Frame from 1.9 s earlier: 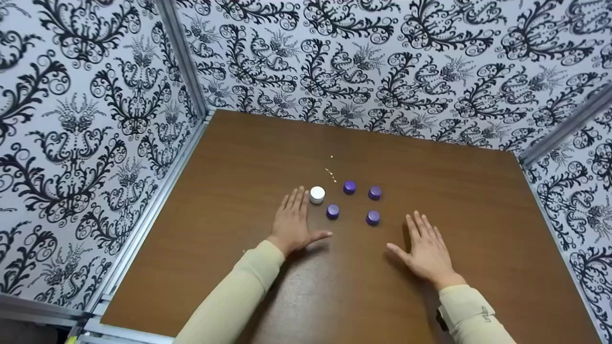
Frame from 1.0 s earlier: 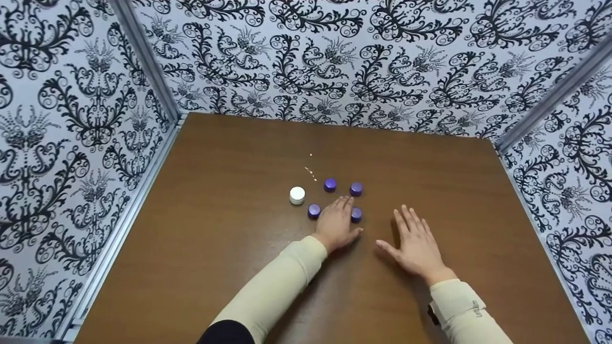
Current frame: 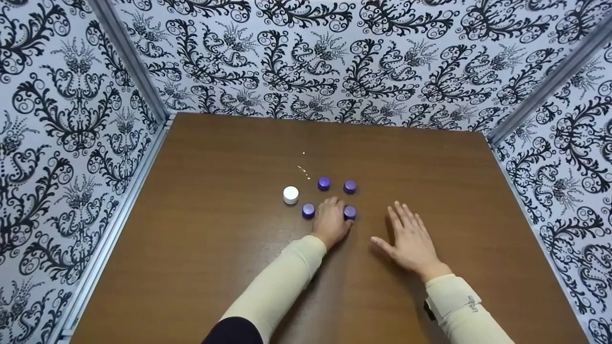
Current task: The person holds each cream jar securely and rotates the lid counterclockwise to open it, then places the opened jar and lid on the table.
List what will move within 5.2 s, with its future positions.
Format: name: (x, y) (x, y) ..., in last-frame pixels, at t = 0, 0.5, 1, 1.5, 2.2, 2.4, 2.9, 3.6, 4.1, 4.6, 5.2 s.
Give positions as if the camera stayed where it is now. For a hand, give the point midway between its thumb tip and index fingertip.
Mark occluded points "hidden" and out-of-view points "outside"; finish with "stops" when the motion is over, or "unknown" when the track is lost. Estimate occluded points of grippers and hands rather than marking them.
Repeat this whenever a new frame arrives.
purple cream jar body: (350, 215) (347, 216) (344, 219) (343, 222) (344, 225) stops
purple cream jar lid: (350, 210) (349, 211) (347, 215) (348, 219) (352, 224) stops
left hand: (350, 217) (349, 218) (348, 220) (350, 223) (354, 230) stops
right hand: (383, 226) (381, 224) (375, 221) (371, 228) (361, 226) (358, 228) stops

